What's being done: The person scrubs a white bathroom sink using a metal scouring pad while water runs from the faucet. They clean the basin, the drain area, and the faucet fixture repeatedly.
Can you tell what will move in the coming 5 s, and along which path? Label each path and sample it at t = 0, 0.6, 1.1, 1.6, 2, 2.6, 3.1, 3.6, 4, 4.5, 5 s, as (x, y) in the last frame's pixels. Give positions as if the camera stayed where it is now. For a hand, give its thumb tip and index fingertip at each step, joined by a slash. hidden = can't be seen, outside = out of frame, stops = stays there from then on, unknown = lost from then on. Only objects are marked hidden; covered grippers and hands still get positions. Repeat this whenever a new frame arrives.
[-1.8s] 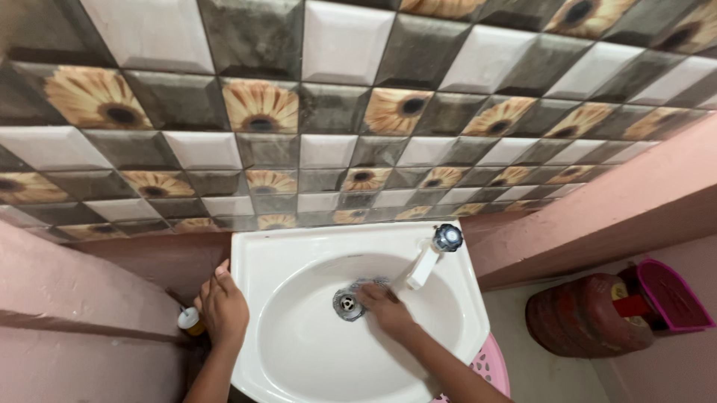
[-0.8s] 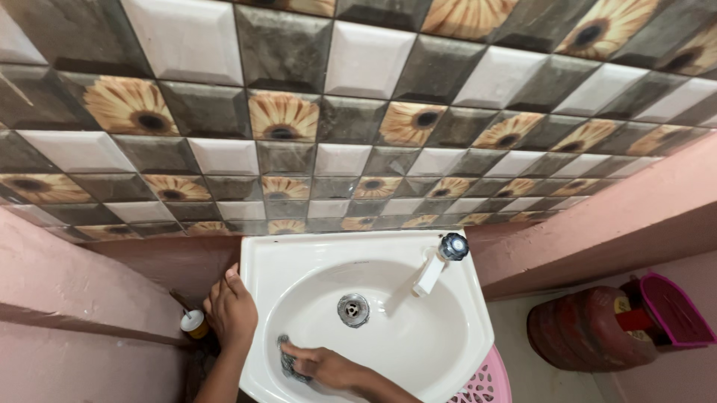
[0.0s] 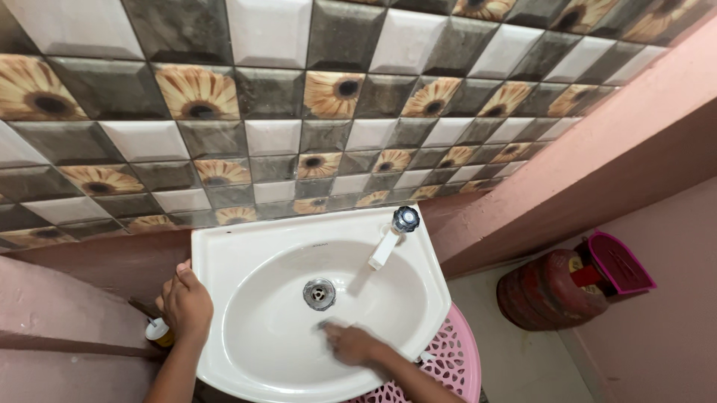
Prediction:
metal scouring pad: (329, 335) (331, 361) (334, 279) (324, 369) (360, 258) (413, 264) (416, 249) (416, 254) (382, 348) (203, 348) (212, 306)
left hand: (182, 265)/(193, 261) (182, 267)/(196, 262) (179, 269)/(191, 261) (180, 269)/(193, 262) (183, 268)/(195, 261) (181, 266)/(193, 262) (183, 266)/(193, 263) (180, 267)/(192, 264) (180, 268)/(182, 263) (264, 378)/(273, 376) (244, 374)/(262, 365)
right hand: (334, 344)/(319, 330) (344, 363)/(332, 360) (323, 310)/(329, 282) (335, 371)/(317, 368) (367, 276)/(348, 266) (423, 280)/(413, 259) (413, 259)/(408, 244) (422, 269)/(414, 251) (389, 368)/(378, 345) (213, 373)/(206, 341) (213, 331)/(210, 297)

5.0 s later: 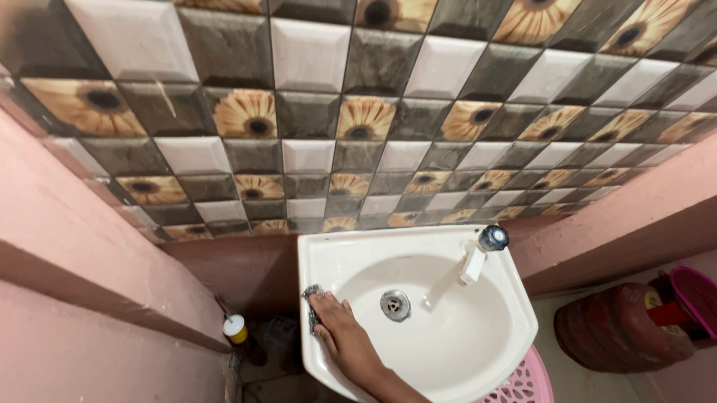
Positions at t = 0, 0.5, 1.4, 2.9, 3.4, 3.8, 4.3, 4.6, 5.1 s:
metal scouring pad: (314, 305) (316, 304) (327, 265) (419, 244) (405, 243) (327, 260) (436, 239) (345, 251) (317, 333)
left hand: (364, 371)/(374, 364) (359, 350)/(374, 339) (316, 309)/(341, 290) (295, 244)/(279, 248) (290, 245)/(276, 244) (284, 251)/(275, 248) (285, 248)/(279, 245) (296, 247)/(284, 246) (287, 249)/(281, 248)
right hand: (316, 329)/(312, 296) (316, 326)/(314, 295) (325, 282)/(323, 256) (405, 250)/(435, 241) (394, 249)/(411, 238) (330, 276)/(322, 255) (420, 240)/(444, 237) (327, 268)/(344, 244) (323, 363)/(313, 325)

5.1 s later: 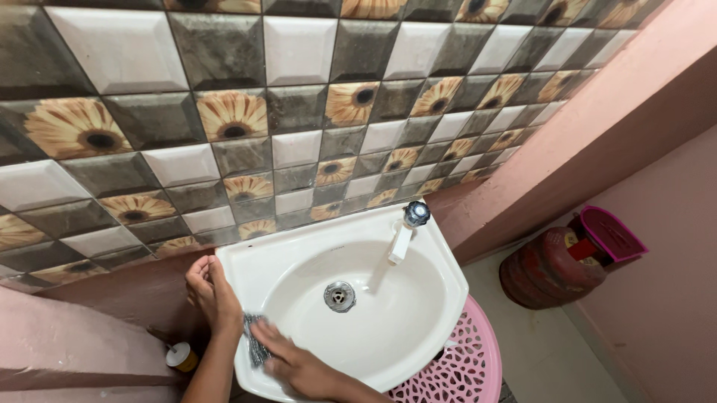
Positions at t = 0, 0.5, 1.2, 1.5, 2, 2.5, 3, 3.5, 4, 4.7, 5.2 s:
metal scouring pad: (257, 338) (360, 353) (286, 353) (301, 320) (360, 324) (365, 356) (389, 282) (313, 371) (329, 270) (434, 245) (427, 237)
right hand: (267, 366)/(252, 330) (368, 365)/(359, 362) (292, 356)/(289, 342) (301, 340)/(299, 314) (367, 334)/(354, 321) (379, 364)/(370, 355) (383, 313)/(385, 283) (333, 366)/(313, 365) (347, 281)/(324, 277) (440, 264)/(431, 245) (423, 250)/(418, 235)

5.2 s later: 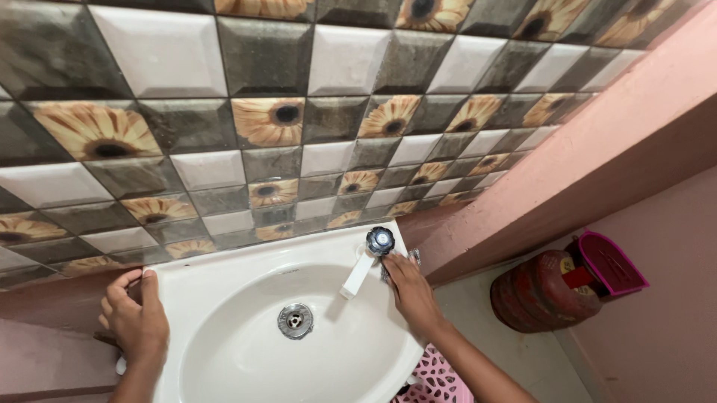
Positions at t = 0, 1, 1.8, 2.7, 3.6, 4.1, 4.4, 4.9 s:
metal scouring pad: (397, 265) (402, 300) (388, 229) (410, 292) (381, 356) (370, 369) (344, 402) outside
left hand: (153, 275)/(139, 279) (143, 274)/(130, 277) (142, 279)/(124, 283) (147, 281)/(130, 288) (144, 271)/(126, 274) (133, 281)/(120, 280) (110, 308)/(102, 306) (72, 352)/(75, 348)
right hand: (391, 280)/(386, 263) (406, 315)/(400, 296) (393, 245)/(387, 230) (417, 308)/(407, 291) (392, 374)/(379, 355) (384, 393)/(368, 370) outside outside

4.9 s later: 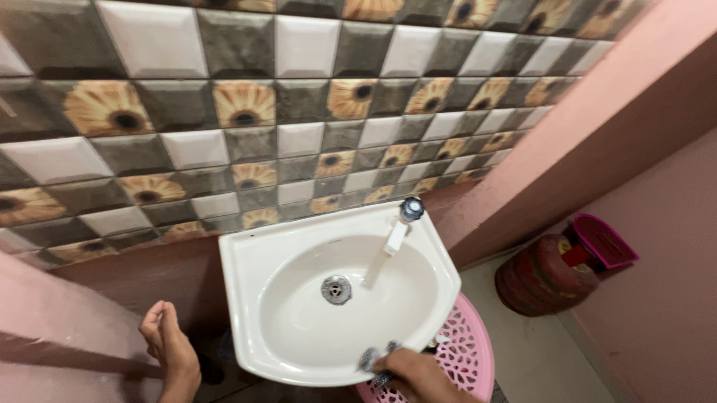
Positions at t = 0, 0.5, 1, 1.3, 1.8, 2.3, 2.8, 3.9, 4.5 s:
metal scouring pad: (379, 363) (231, 320) (254, 350) (230, 237) (253, 354) (283, 232) (263, 241) (377, 223) (253, 256)
left hand: (168, 305)/(164, 307) (146, 321)/(150, 316) (151, 326)/(159, 320) (159, 322)/(168, 316) (184, 295)/(193, 290) (223, 262)/(212, 265) (225, 264)/(212, 267) (221, 263)/(207, 266) (216, 264)/(207, 264)
right hand: (384, 380)/(380, 367) (236, 346)/(232, 330) (261, 372)/(250, 354) (229, 251)/(228, 236) (258, 368)/(250, 349) (281, 240)/(281, 229) (265, 254)/(263, 241) (365, 225)/(387, 212) (254, 270)/(241, 253)

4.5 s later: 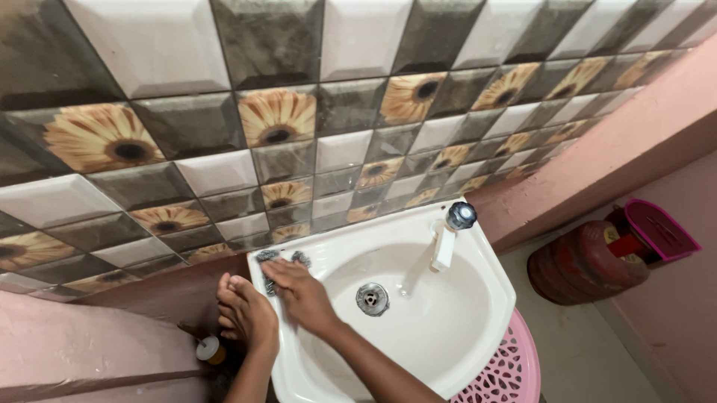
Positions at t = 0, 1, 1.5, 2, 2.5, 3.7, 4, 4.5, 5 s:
metal scouring pad: (278, 269) (409, 227) (384, 234) (287, 311) (293, 306) (417, 382) (386, 397) (444, 370) (388, 371)
left hand: (236, 278)/(227, 276) (250, 270)/(234, 269) (240, 273)/(232, 266) (206, 302)/(221, 280) (209, 321)/(223, 299) (259, 317)/(225, 315) (262, 316)/(229, 314) (261, 318)/(229, 316) (257, 325)/(230, 318)
right hand: (279, 285)/(264, 266) (395, 229)/(414, 216) (374, 240)/(383, 221) (299, 334)/(277, 309) (292, 322)/(279, 300) (422, 402)/(405, 390) outside/(379, 399) (449, 387)/(425, 376) (396, 377)/(381, 367)

